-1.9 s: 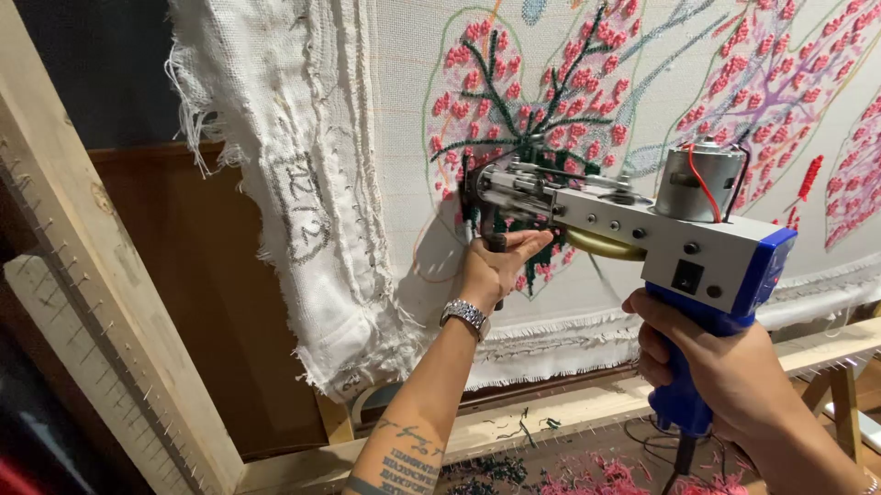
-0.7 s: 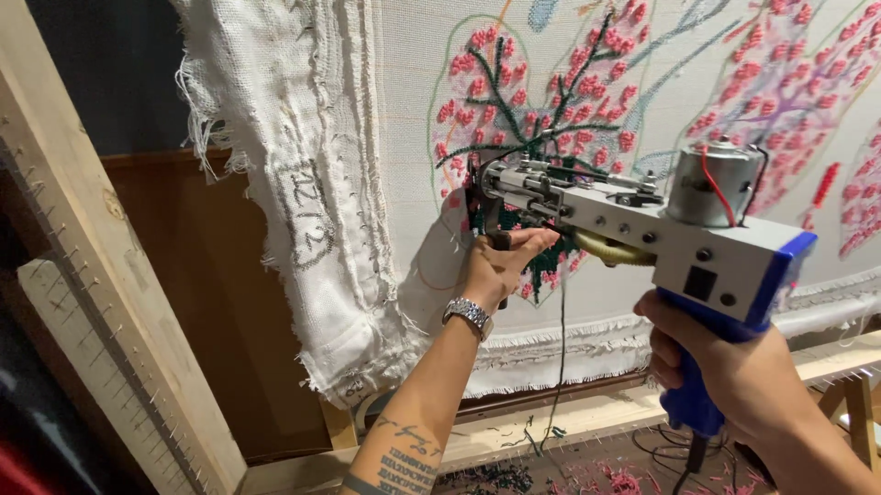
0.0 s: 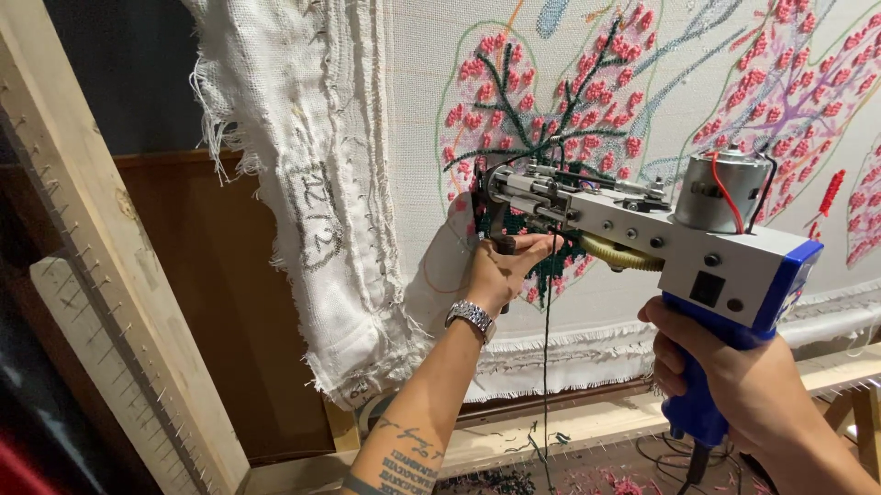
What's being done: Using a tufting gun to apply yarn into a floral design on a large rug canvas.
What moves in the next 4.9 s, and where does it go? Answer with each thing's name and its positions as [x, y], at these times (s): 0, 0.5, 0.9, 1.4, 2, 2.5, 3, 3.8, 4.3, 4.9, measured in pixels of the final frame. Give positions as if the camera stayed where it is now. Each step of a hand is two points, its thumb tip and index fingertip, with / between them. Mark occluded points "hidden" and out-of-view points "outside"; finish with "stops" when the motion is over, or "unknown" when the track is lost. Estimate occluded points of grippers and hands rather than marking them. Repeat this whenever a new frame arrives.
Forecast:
blue and silver tufting gun: [680, 246] [691, 246] [686, 245] [756, 257] [823, 302] [780, 341] [771, 324] [760, 309] [730, 295] [671, 283]
left hand: [548, 244]/[551, 238] [542, 247]/[545, 246] [544, 244]/[547, 240] [570, 260]/[569, 250] [614, 307]/[595, 300] [606, 339]/[604, 329] [581, 314]/[589, 321] [572, 289]/[578, 285] [567, 281]/[570, 283] [558, 270]/[553, 264]
right hand: [657, 319]/[653, 317] [675, 316]/[660, 316] [669, 315]/[654, 315] [741, 338]/[703, 318] [814, 375]/[767, 375] [775, 396]/[743, 389] [763, 389]/[735, 380] [750, 371]/[719, 361] [719, 351]/[696, 349] [660, 347]/[648, 342]

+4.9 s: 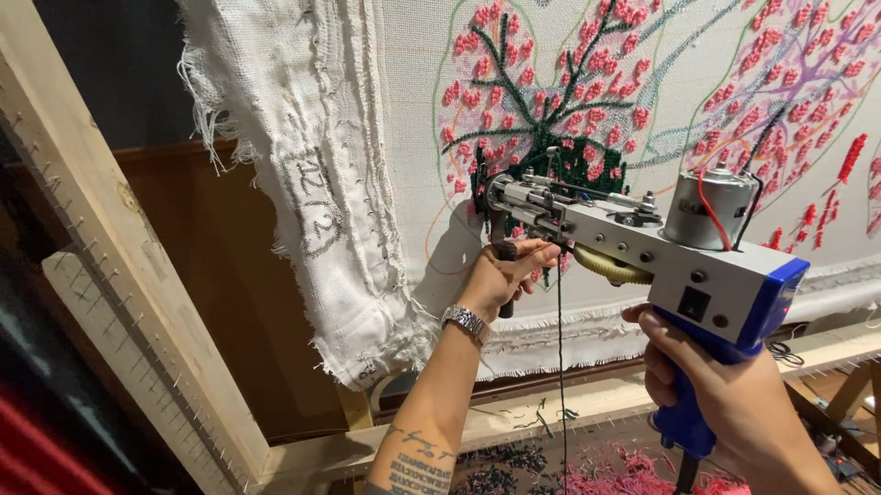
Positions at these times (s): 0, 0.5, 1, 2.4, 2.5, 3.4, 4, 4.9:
blue and silver tufting gun: [668, 263] [676, 252] [678, 230] [697, 241] [701, 241] [687, 224] [761, 236] [823, 250]
left hand: [554, 251]/[550, 246] [558, 237]/[558, 241] [545, 227]/[551, 220] [559, 230]/[562, 229] [557, 226]/[562, 225] [551, 218]/[554, 219] [576, 232]/[594, 218] [639, 273]/[633, 256]
right hand: [654, 328]/[643, 323] [661, 314]/[654, 315] [663, 299]/[654, 299] [665, 298]/[649, 312] [666, 297]/[652, 313] [660, 286]/[651, 299] [743, 310]/[707, 310] [827, 320]/[773, 312]

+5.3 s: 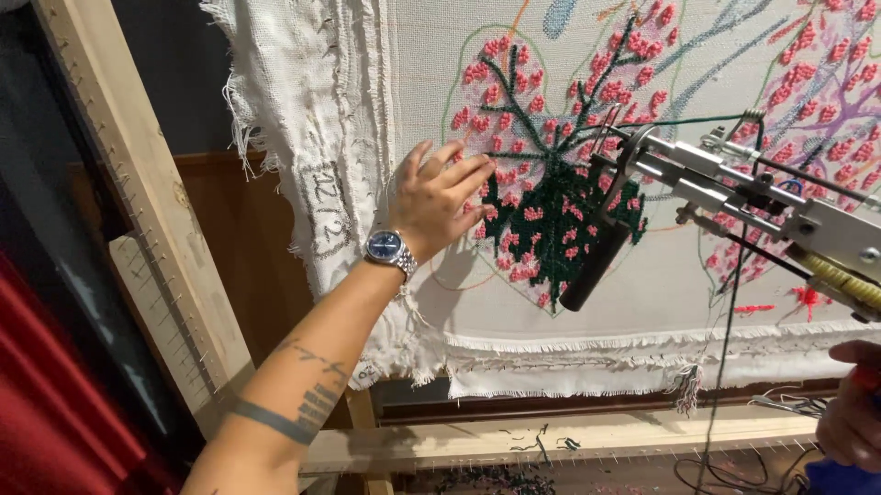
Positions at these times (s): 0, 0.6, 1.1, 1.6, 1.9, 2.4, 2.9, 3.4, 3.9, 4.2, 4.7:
blue and silver tufting gun: [843, 241] [847, 251] [865, 248] [855, 266] [828, 271] [770, 313] [742, 311] [761, 314] [766, 317] [769, 318] [775, 321]
left hand: [493, 208]/[489, 168] [496, 213]/[491, 205] [483, 199]/[476, 201] [504, 269]/[488, 207] [548, 310]/[513, 254] [561, 330]/[569, 307] [544, 321]/[557, 328] [559, 332]/[563, 345] [558, 346]/[560, 353] [560, 352]/[555, 359] [567, 344]/[564, 353]
right hand: outside/[836, 347] [871, 367]/[801, 338] outside/[818, 343] outside/[801, 365] [869, 372]/[787, 358] [789, 378]/[726, 375] [762, 369]/[705, 368] [781, 376]/[718, 379] [787, 376]/[721, 381] [789, 377]/[727, 384] [792, 385]/[728, 383]

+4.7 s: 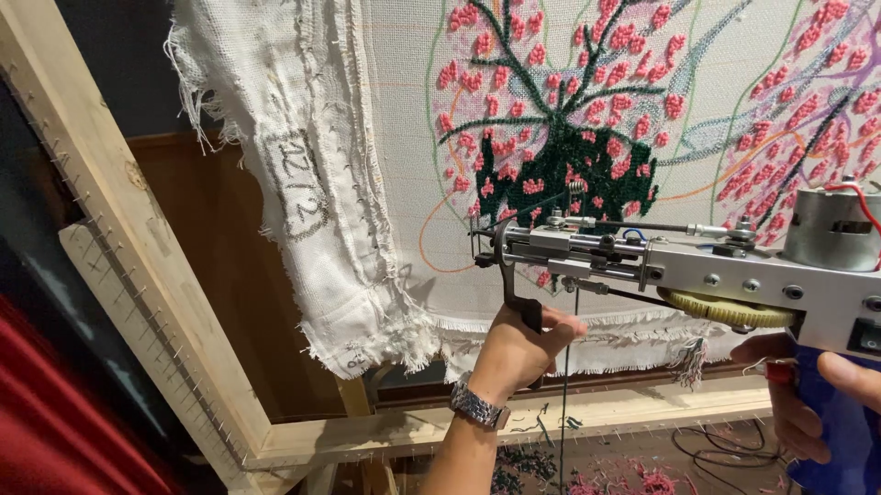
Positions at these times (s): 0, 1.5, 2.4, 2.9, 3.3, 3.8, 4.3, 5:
blue and silver tufting gun: [808, 292] [832, 339] [745, 244] [654, 247] [638, 251] [655, 253] [667, 252] [673, 244]
left hand: [579, 324]/[576, 333] [560, 301]/[578, 311] [519, 259]/[538, 281] [499, 241]/[512, 266] [493, 241]/[509, 255] [492, 241]/[512, 261] [493, 241]/[510, 246] [496, 239]/[508, 252]
right hand: [820, 358]/[747, 356] [801, 416]/[793, 408] [713, 335]/[727, 332] [601, 328]/[610, 329] [596, 332]/[616, 341] [618, 338]/[621, 335] [628, 337]/[628, 330] [631, 327]/[627, 328]

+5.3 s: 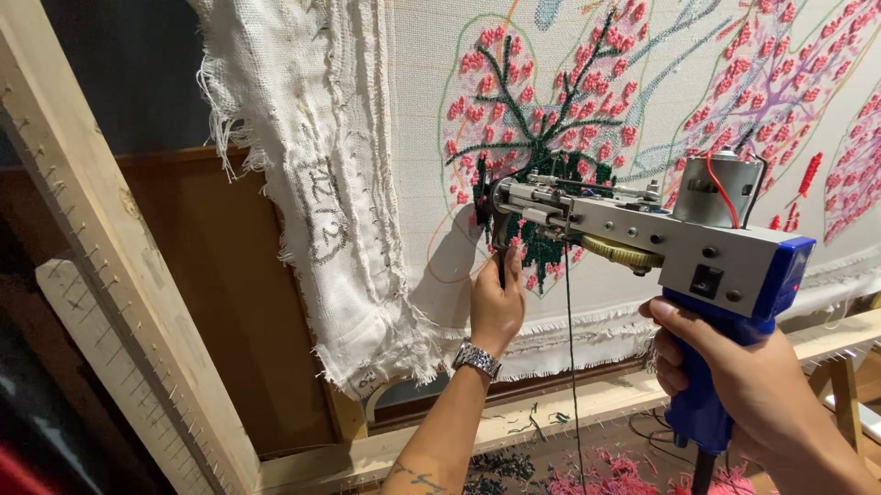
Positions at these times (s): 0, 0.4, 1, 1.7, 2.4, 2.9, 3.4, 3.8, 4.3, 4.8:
blue and silver tufting gun: [676, 243] [677, 235] [680, 228] [779, 237] [718, 229] [651, 231] [657, 229] [663, 219] [764, 243] [772, 232]
left hand: [515, 253]/[518, 257] [516, 244]/[521, 268] [516, 235]/[517, 258] [595, 272]/[607, 279] [583, 276]/[592, 284] [566, 247]/[567, 255] [559, 242]/[557, 251] [556, 234]/[559, 236] [592, 266]/[615, 255] [608, 279]/[618, 289]
right hand: [666, 311]/[654, 316] [665, 304]/[653, 308] [666, 300]/[652, 301] [769, 314]/[733, 305] [714, 300]/[690, 298] [640, 299]/[652, 303] [647, 296]/[642, 296] [649, 284]/[641, 288] [752, 312]/[722, 301] [774, 307]/[732, 294]

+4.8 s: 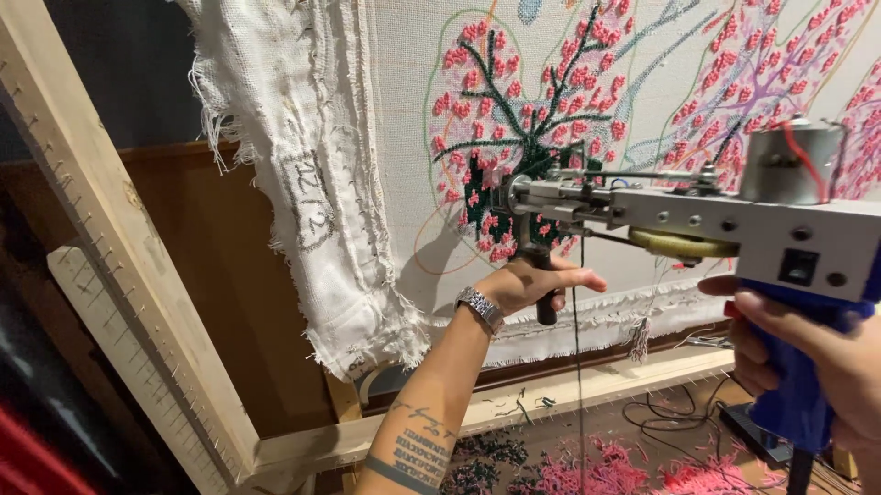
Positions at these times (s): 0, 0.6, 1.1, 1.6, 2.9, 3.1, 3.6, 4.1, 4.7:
blue and silver tufting gun: [749, 228] [695, 216] [658, 220] [654, 231] [666, 228] [698, 233] [771, 239] [725, 228] [675, 216]
left hand: [590, 274]/[602, 284] [575, 260]/[582, 270] [555, 239]/[559, 238] [546, 244]/[550, 238] [539, 235]/[548, 230] [553, 248]/[565, 227] [592, 266]/[609, 271] [582, 271]/[595, 274] [575, 243]/[578, 257]
right hand: [747, 302]/[711, 289] [693, 284]/[672, 282] [648, 285]/[640, 289] [637, 292]/[623, 299] [646, 290]/[626, 292] [685, 298]/[659, 292] [762, 311]/[725, 301] [720, 296]/[702, 307] [661, 284]/[658, 283]

